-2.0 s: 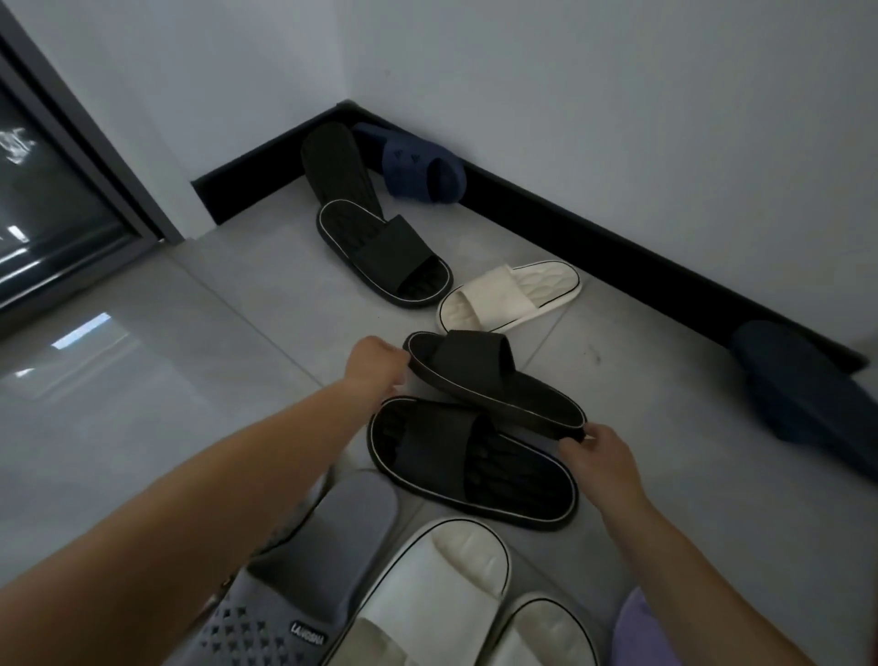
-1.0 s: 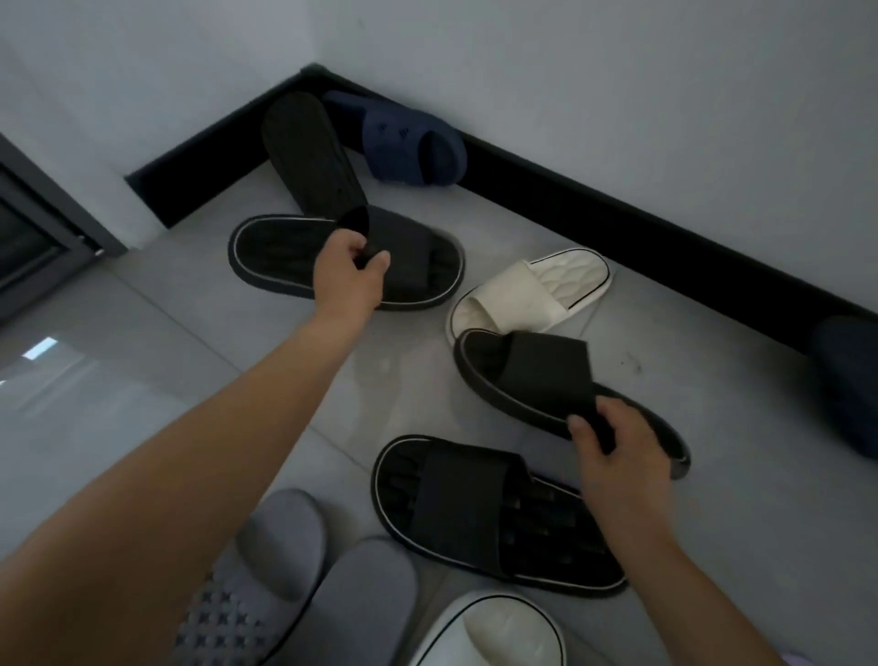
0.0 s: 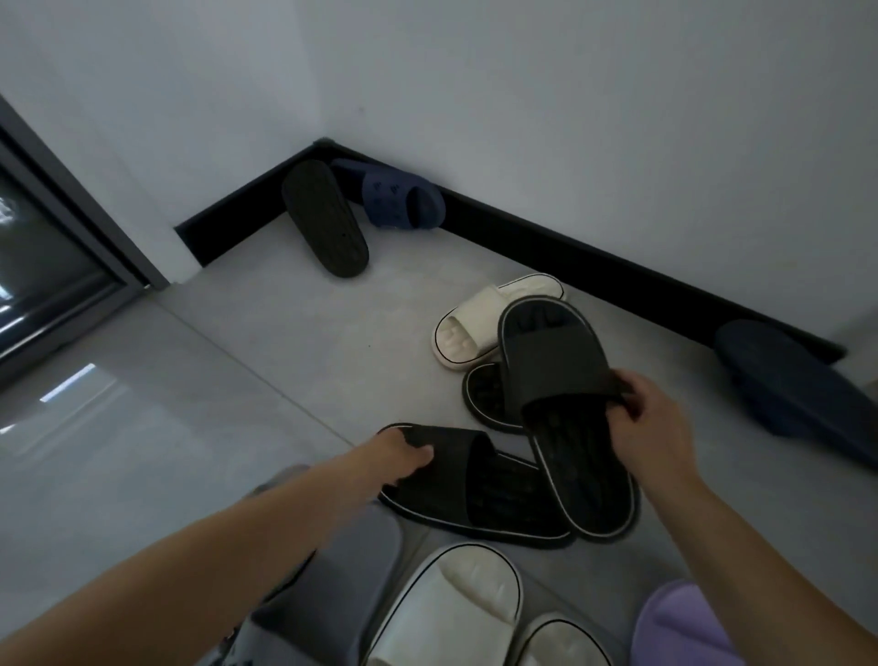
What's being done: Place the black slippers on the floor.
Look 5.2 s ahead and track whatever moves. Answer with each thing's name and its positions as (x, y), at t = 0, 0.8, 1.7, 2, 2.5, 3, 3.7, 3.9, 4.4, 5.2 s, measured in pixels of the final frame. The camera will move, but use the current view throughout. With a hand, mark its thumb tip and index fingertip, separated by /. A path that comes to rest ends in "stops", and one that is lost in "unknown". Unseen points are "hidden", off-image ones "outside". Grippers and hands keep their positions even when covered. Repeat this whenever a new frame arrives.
black slipper with white trim: (494, 395) (494, 395) (494, 395) (494, 395) (494, 395) (494, 395) (494, 395) (494, 395) (494, 395) (429, 421)
large black quilted slipper: (473, 488) (425, 397) (70, 432) (47, 455) (74, 463) stops
large black quilted slipper: (565, 412) (526, 404) (76, 526) (114, 524) (128, 505) stops
black slipper with white trim: (325, 217) (325, 217) (325, 217) (325, 217) (325, 217) (323, 217) (343, 255) (315, 319) (360, 399) (393, 444)
left hand: (430, 447)/(415, 464) (452, 308)/(438, 323) (120, 398)/(116, 416) (166, 422)/(155, 413) (248, 379)/(236, 351) (349, 277)/(329, 264) (344, 263)/(349, 260) (302, 330)/(305, 334) (350, 400)/(338, 391) (351, 363)/(361, 377)
right hand: (612, 404)/(604, 369) (567, 408)/(567, 375) (113, 515)/(140, 454) (92, 536)/(151, 480) (358, 457)/(376, 408) (368, 461)/(354, 380) (370, 460)/(357, 378) (366, 454)/(360, 379) (464, 420)/(459, 416) (412, 435)/(429, 423)

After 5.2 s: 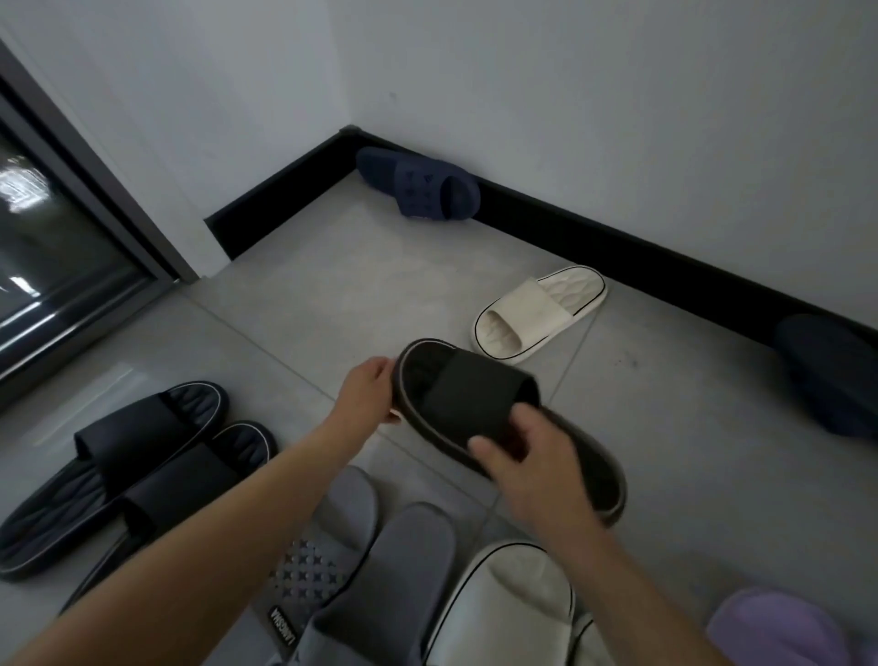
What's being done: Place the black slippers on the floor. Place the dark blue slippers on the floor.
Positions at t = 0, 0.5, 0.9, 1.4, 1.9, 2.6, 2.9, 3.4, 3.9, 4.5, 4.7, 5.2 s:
black slipper with white trim: (505, 426) (493, 408) (493, 408) (393, 341) (392, 340) (386, 344) stops
black slipper with white trim: (440, 444) (463, 475) (445, 464) (340, 403) (343, 400) (336, 400) stops
dark blue slipper: (420, 184) (420, 184) (420, 184) (420, 184) (420, 184) (420, 184) (413, 183) (440, 240) (534, 347) (608, 445) (712, 491) (732, 497)
left hand: (396, 360)/(407, 375) (430, 390)/(411, 375) (435, 375)/(421, 388) (425, 369)/(404, 324) (445, 391)/(432, 364) (441, 388)/(436, 375) (440, 394)/(433, 376) (436, 388)/(429, 368) (422, 374)/(423, 371) (634, 434)/(632, 444) (727, 456)/(709, 432) (661, 508)/(673, 509)
right hand: (472, 437)/(488, 424) (420, 474)/(427, 468) (460, 456)/(465, 451) (503, 452)/(506, 444) (493, 391)/(490, 383) (418, 242)/(420, 230) (413, 196)/(412, 195) (468, 217)/(488, 219) (600, 307)/(634, 312) (835, 517)/(831, 497) (854, 487)/(877, 463) (877, 427)/outside

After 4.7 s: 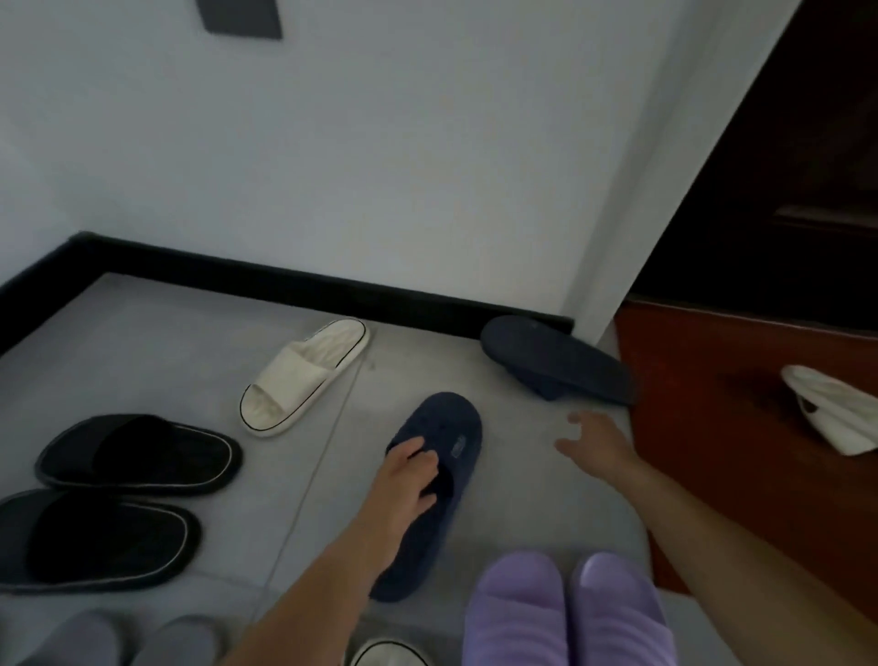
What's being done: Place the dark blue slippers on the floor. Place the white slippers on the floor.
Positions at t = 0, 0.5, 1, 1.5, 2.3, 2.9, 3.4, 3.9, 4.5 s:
dark blue slipper: (428, 492) (451, 489) (451, 489) (446, 493) (463, 441) outside outside hidden hidden
dark blue slipper: (556, 361) (549, 359) (410, 419) (362, 480) (375, 454) (673, 649) (647, 665) stops
left hand: (432, 457)/(428, 440) (395, 524)/(404, 520) (414, 460)/(394, 443) (346, 496)/(326, 474) (330, 457)/(327, 432) (567, 430)/(552, 379) (615, 496)/(599, 432) (332, 404)/(304, 382) (303, 389)/(299, 349)
right hand: (552, 442)/(570, 416) (573, 386)/(562, 341) (446, 415)/(442, 407) (412, 505)/(422, 462) (425, 425)/(444, 446) (795, 634)/outside outside (641, 646)/(641, 625) (382, 432)/(397, 396)

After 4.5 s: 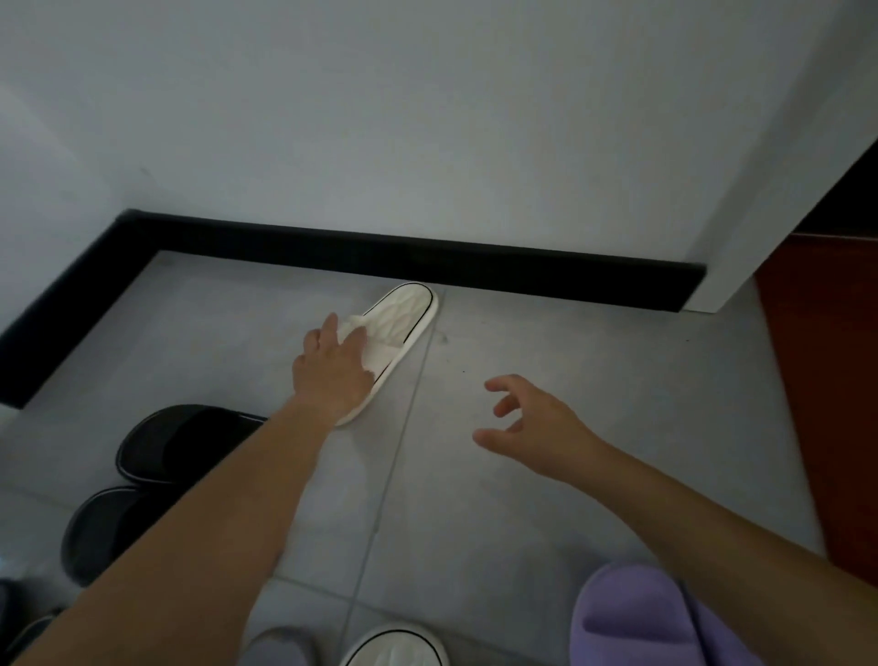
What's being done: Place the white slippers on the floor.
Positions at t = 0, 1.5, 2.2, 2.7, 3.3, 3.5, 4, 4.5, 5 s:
white slipper with black trim: (377, 343) outside outside outside outside outside outside outside (603, 440)
white slipper with black trim: outside outside outside outside outside (861, 382) (786, 532) (804, 520) (564, 532)
left hand: (369, 371)/(360, 325) (841, 422)/(818, 390) (849, 468)/(805, 416) (854, 486)/(779, 430) outside/(864, 403) (767, 412)/(788, 433) (732, 491)/(741, 514) (752, 474)/(710, 494) (396, 610)/(378, 614)
right hand: (469, 427)/(481, 379) outside outside outside outside outside (874, 508)/outside (824, 454)/outside (554, 467)/(609, 485)

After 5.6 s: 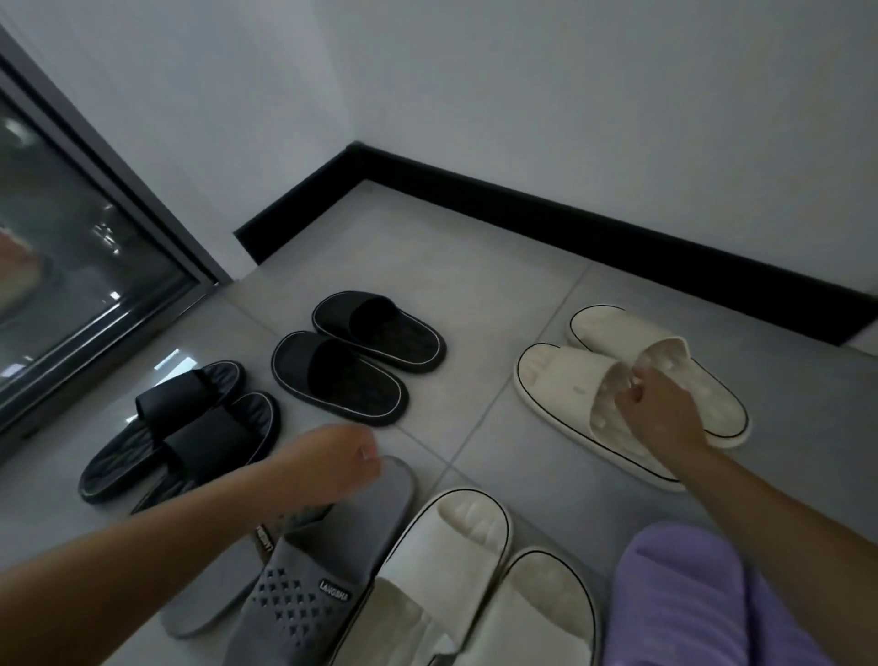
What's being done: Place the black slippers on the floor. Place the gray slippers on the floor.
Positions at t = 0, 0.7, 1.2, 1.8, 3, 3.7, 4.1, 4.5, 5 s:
black slipper with white trim: (379, 330) (379, 330) (397, 327) (471, 301) stops
large black quilted slipper: (158, 423) (158, 423) (158, 423) (158, 423) (184, 406) (179, 403) (168, 336) (176, 338) (174, 341)
large black quilted slipper: (213, 446) (213, 446) (213, 446) (213, 446) (212, 451) (225, 440) (229, 363) (237, 366) (218, 364)
black slipper with white trim: (339, 378) (339, 378) (349, 376) (427, 346) stops
white slipper with black trim: (658, 371) (656, 350) stops
white slipper with black trim: (604, 415) (522, 374) stops
left hand: (377, 456)/(373, 454) (236, 398)/(228, 407) (236, 388)/(239, 381) (254, 367)/(256, 360) (214, 423)/(212, 416) (210, 408)/(203, 420) (202, 338)/(193, 347) (208, 338)/(200, 348) (228, 376)/(218, 359)
right hand: (623, 385)/(631, 391) (393, 412)/(406, 425) (347, 345)/(367, 332) (322, 348)/(341, 330) (198, 428)/(253, 376) (207, 419)/(259, 367) (209, 391)/(254, 353) (176, 395)/(220, 362) (217, 395)/(248, 358)

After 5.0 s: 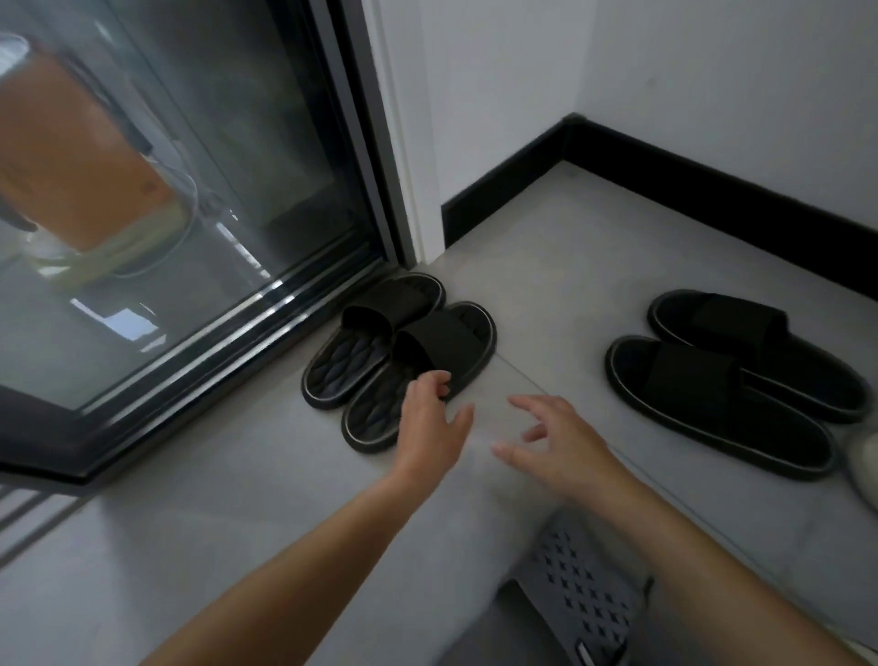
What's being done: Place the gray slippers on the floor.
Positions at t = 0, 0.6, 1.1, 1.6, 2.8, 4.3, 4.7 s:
gray perforated slipper: (562, 604) (541, 626) (585, 555) (644, 568) (570, 561) (543, 498) (532, 494)
gray perforated slipper: hidden outside outside outside (545, 527) (521, 457) (513, 449)
left hand: (468, 404)/(447, 378) outside/(573, 562) (590, 530)/(582, 476) (565, 551)/(523, 475) (517, 577)/(492, 534) (516, 452)/(507, 436) (506, 446)/(495, 432)
right hand: (488, 442)/(505, 390) outside (685, 631)/(684, 613) (567, 543)/(546, 507) (601, 565)/(629, 555) (580, 530)/(601, 457) (566, 524)/(591, 455)

